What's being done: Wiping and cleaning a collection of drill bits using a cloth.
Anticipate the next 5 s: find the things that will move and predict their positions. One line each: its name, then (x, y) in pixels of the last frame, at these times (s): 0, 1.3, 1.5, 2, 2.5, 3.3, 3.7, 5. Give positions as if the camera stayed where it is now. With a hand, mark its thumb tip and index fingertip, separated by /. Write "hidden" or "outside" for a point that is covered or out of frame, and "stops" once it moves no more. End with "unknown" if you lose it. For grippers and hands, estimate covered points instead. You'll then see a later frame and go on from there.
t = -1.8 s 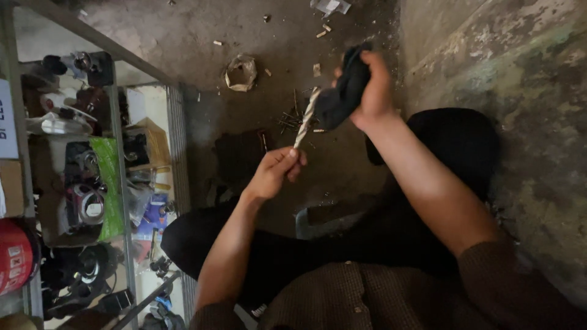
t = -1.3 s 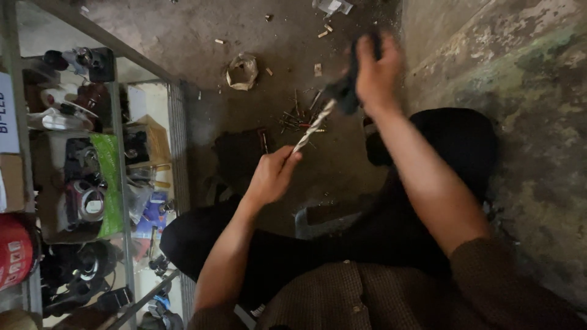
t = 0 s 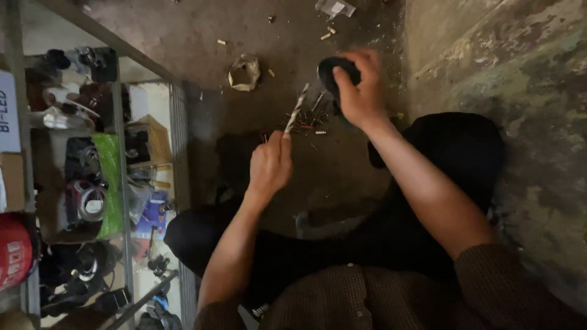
dark cloth: (337, 79) (319, 96) (306, 123) (315, 90) (323, 80) (295, 117) (324, 72) (304, 122)
large silver twist drill bit: (296, 111) (296, 117) (291, 128) (279, 107) (294, 103) (299, 95) (295, 107) (283, 125)
left hand: (288, 138)/(285, 147) (280, 127)/(283, 116) (286, 131)/(291, 121) (255, 118)/(255, 120) (276, 128)/(276, 130) (283, 129)/(291, 138) (283, 128)/(283, 129) (265, 136)/(278, 123)
right hand: (339, 73)/(341, 60) (322, 87)/(317, 68) (301, 115)/(292, 102) (319, 88)/(317, 71) (315, 81)/(322, 65) (296, 117)/(297, 103) (325, 74)/(332, 58) (296, 105)/(295, 92)

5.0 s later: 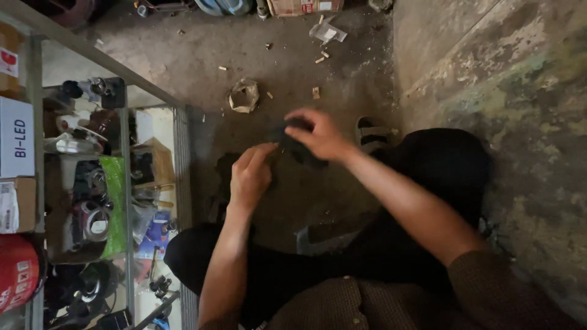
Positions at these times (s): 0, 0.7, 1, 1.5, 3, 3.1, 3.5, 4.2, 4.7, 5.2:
dark cloth: (299, 143) (286, 156) (292, 157) (298, 125) hidden (338, 103) (285, 132) (352, 100) (352, 95) (383, 128)
large silver twist drill bit: (278, 147) (268, 152) (267, 140) (287, 150) (231, 147) (247, 149) (238, 152) (223, 156) (250, 182) (252, 183)
left hand: (262, 157)/(273, 145) (254, 152)/(255, 142) (273, 150)/(271, 141) (286, 158)/(284, 150) (223, 162)/(231, 167) (236, 162)/(243, 167) (281, 155)/(288, 153) (229, 161)/(234, 162) (252, 189)/(249, 197) (253, 189)/(253, 197)
right hand: (290, 128)/(289, 116) (282, 170)/(275, 151) (279, 164)/(274, 143) (296, 123)/(300, 101) unknown

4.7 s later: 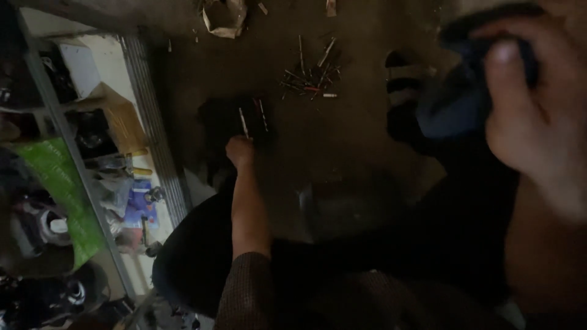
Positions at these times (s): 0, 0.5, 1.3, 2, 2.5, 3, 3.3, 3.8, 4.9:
dark cloth: (468, 87) (480, 118) (498, 130) (507, 111) (489, 89) (448, 72) (409, 101) (451, 93) (341, 183)
large silver twist drill bit: (244, 125) (244, 119) (248, 110) (246, 114) stops
slim dark twist drill bit: hidden hidden hidden hidden hidden (272, 46) (255, 40) (294, 153) (327, 181)
left hand: (249, 138)/(247, 148) (248, 133)/(250, 143) (252, 122)/(239, 128) (296, 80)/(296, 75) (292, 76)/(293, 66) (274, 48)/(267, 35) (257, 65)/(251, 55) (281, 174)/(275, 161) (326, 189)/(322, 171)
right hand: (495, 64)/(487, 49) (508, 124)/(521, 99) (548, 130)/(541, 120) (540, 108)/(529, 99) (540, 53)/(515, 31) (462, 91)/outside (444, 99)/(430, 42) (465, 83)/(481, 55) (343, 169)/(326, 169)

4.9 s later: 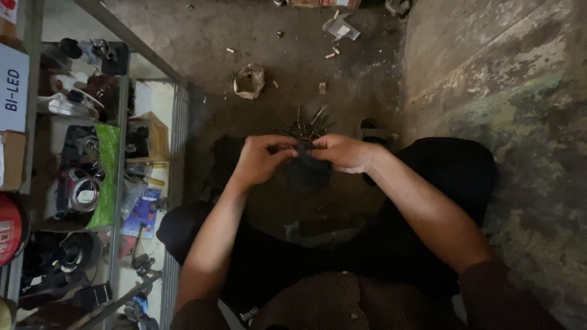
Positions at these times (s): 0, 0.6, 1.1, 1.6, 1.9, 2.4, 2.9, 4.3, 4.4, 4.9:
dark cloth: (307, 168) (309, 154) (300, 149) (304, 141) (334, 98) (297, 172) (313, 156) (320, 162) (318, 162) (312, 142)
slim dark twist drill bit: (295, 149) (291, 128) (281, 119) (262, 134) (289, 119) (288, 141) (291, 140) (290, 151) (289, 150) (287, 145)
left hand: (294, 153)/(293, 144) (290, 135)/(294, 131) (284, 132)/(289, 131) (255, 115)/(257, 114) (283, 131)/(279, 130) (287, 144)/(285, 134) (279, 141)/(272, 149) (272, 144)/(265, 161) (273, 143)/(266, 160) (266, 144)/(269, 157)
right hand: (308, 155)/(299, 158) (310, 148)/(305, 149) (298, 147)/(295, 142) (319, 123)/(313, 117) (358, 88)/(332, 84) (299, 147)/(295, 144) (306, 145)/(306, 136) (317, 148)/(307, 148) (315, 150)/(306, 146) (327, 119)/(317, 119)

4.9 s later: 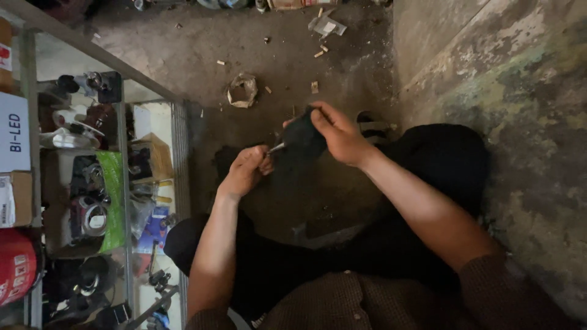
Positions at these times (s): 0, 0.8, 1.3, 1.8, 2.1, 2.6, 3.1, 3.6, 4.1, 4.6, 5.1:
dark cloth: (301, 141) (306, 121) (304, 129) (306, 132) (305, 131) (307, 135) (301, 141) (318, 104) (303, 139) (298, 167) (292, 150)
slim dark twist drill bit: (278, 148) (284, 122) (287, 121) (288, 123) (289, 126) (290, 131) (293, 119) (305, 134) (289, 139) (282, 144) (265, 136)
left hand: (257, 149)/(263, 162) (267, 133)/(265, 148) (271, 135)/(263, 150) (276, 137)/(266, 149) (281, 138)/(269, 149) (286, 142)/(272, 153) (280, 133)/(277, 147) (287, 141)/(278, 152) (285, 143)/(277, 153) (276, 148)/(278, 142) (260, 132)/(263, 135)
right hand: (311, 116)/(303, 118) (304, 116)/(307, 105) (303, 123)/(304, 109) (304, 126)/(306, 108) (301, 120)/(306, 108) (302, 121)/(304, 115) (297, 127)/(303, 118) (316, 104)/(314, 95) (303, 149)/(294, 130) (298, 153)/(289, 148) (285, 151)/(285, 135)

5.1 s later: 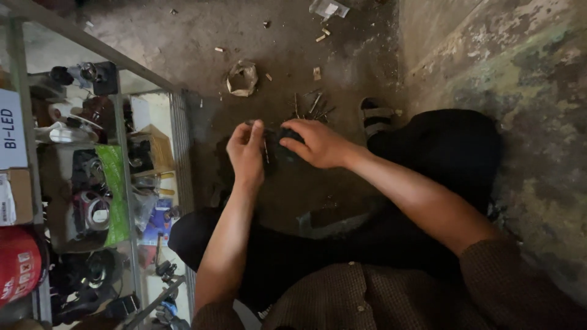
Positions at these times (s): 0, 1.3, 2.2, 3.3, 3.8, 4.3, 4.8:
dark cloth: (291, 142) (292, 131) (305, 120) (303, 129) stops
slim dark twist drill bit: (263, 128) (232, 116) (284, 117) (292, 111) (300, 112) (298, 112) (296, 116)
left hand: (258, 124)/(261, 128) (236, 118)/(243, 115) (283, 138)/(282, 134) (282, 133)/(279, 128) (283, 133)/(283, 126) (286, 141)/(285, 133) (284, 141)/(287, 135)
right hand: (284, 144)/(283, 127) (285, 137)/(285, 121) (300, 118)/(297, 100) (292, 131)/(293, 122) (295, 127)/(290, 122) (296, 125)/(293, 121) (299, 119)/(294, 119)

